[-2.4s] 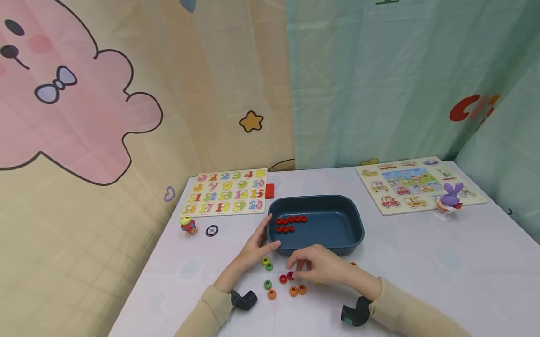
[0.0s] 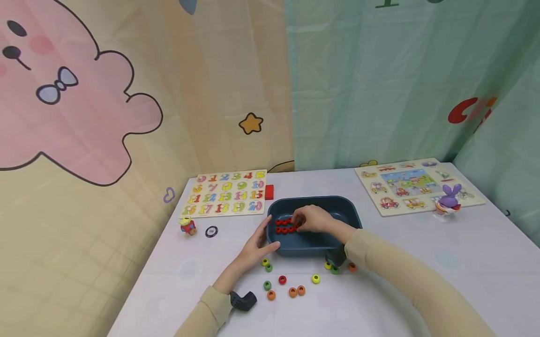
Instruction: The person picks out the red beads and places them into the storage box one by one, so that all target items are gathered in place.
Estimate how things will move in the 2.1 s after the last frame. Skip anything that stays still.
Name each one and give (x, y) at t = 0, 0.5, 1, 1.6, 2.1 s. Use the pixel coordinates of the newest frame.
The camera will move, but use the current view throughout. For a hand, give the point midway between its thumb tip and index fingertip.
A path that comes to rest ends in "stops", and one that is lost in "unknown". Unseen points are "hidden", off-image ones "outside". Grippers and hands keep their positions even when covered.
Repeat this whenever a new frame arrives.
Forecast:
right hand: (293, 228) (293, 217) (284, 268) (278, 283) (281, 276)

